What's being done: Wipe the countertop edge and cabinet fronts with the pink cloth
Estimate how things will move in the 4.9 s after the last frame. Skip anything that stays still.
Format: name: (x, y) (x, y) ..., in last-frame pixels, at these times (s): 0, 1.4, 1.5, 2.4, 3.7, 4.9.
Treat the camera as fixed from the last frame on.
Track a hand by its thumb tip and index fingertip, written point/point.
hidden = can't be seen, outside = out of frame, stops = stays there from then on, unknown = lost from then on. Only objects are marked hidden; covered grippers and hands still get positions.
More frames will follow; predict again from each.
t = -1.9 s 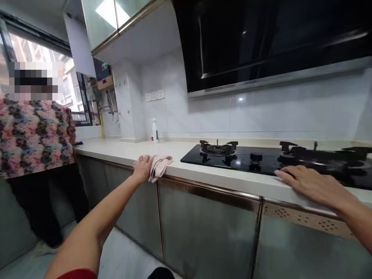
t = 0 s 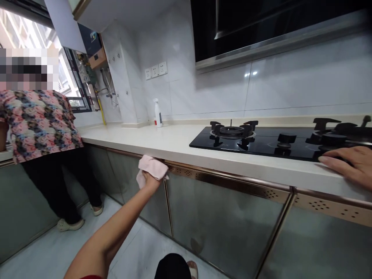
pink cloth: hidden hidden hidden (203, 183) (321, 166) (296, 161)

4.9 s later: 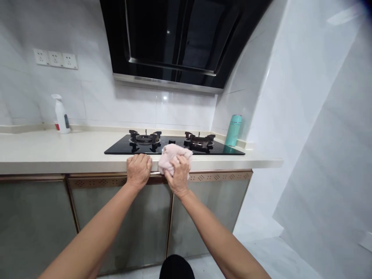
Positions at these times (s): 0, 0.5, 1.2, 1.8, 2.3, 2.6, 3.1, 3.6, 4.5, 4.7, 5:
pink cloth: (174, 159) (219, 164) (181, 167) (164, 169) (168, 169) (166, 167) (95, 173) (65, 173) (138, 169) (144, 168) (150, 167)
left hand: (151, 159)/(151, 161) (150, 159)/(151, 160) (151, 161)/(150, 164) (146, 160)/(147, 161) (185, 173)/(178, 152) (176, 177)/(173, 160) (104, 173)/(100, 159) (90, 162)/(85, 161) (132, 176)/(136, 156) (140, 172)/(146, 157) (161, 167)/(165, 157)
right hand: (166, 170)/(169, 162) (218, 171)/(216, 165) (173, 165)/(177, 154) (165, 157)/(161, 155) (178, 153)/(174, 155) (187, 158)/(186, 158) stops

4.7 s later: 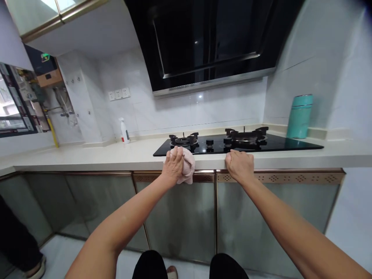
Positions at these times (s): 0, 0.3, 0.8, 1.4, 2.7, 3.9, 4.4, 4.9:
pink cloth: (184, 165) (190, 165) (140, 168) (137, 169) (130, 169) (201, 169) (193, 167) (278, 163)
left hand: (182, 169)/(185, 156) (200, 164)/(203, 155) (143, 172)/(145, 158) (144, 171)/(145, 162) (137, 171)/(139, 160) (199, 174)/(204, 156) (171, 157)/(170, 158) (172, 158)/(171, 158)
right hand: (228, 155)/(228, 157) (229, 155)/(228, 156) (228, 158)/(231, 162) (227, 156)/(230, 160) (227, 156)/(229, 160) (213, 160)/(214, 150) (187, 171)/(181, 151) (275, 167)/(277, 146)

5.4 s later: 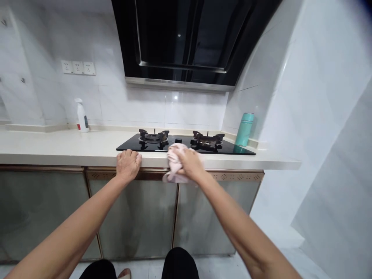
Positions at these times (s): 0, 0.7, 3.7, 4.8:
pink cloth: (177, 164) (225, 162) hidden (203, 181)
left hand: (139, 156)/(138, 156) (139, 157)/(137, 155) (147, 162)/(147, 157) (148, 162)/(146, 156)
right hand: (174, 171)/(172, 150) (221, 168)/(226, 151) unknown

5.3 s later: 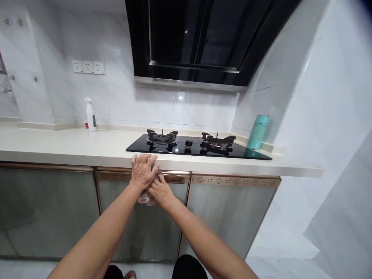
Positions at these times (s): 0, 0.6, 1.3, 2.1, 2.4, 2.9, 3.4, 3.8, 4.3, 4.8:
pink cloth: (149, 191) (186, 195) (231, 200) (183, 201) (165, 206) (159, 218) (165, 198) (148, 180) (168, 191) (99, 183)
left hand: (157, 165)/(156, 158) (159, 164)/(158, 158) (160, 164)/(158, 158) (161, 164)/(158, 159) (162, 166)/(159, 159) (167, 220)/(168, 208) (168, 204)/(153, 196) (153, 185)/(141, 177) (175, 201)/(181, 193) (105, 182)/(91, 177)

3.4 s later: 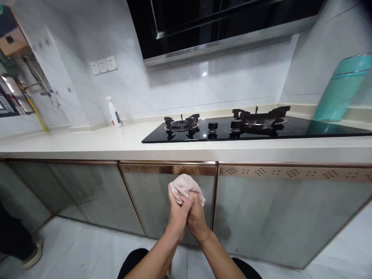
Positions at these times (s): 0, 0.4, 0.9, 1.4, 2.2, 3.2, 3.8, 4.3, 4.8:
pink cloth: (186, 189) (165, 171) (190, 181) (123, 174) (140, 181) (136, 199) (161, 188) (189, 176) (213, 212)
left hand: (189, 197)/(174, 186) (171, 176)/(157, 168) (199, 192)/(205, 183) (128, 173)/(116, 168) (143, 187)/(136, 177) (137, 196)/(130, 197) unknown
right hand: (182, 204)/(179, 198) (200, 207)/(199, 198) (222, 197)/(226, 192) (219, 196)/(222, 192) (222, 196)/(223, 192) (229, 156)/(227, 144) (230, 154)/(229, 147) (228, 151)/(229, 146) (227, 150)/(227, 146)

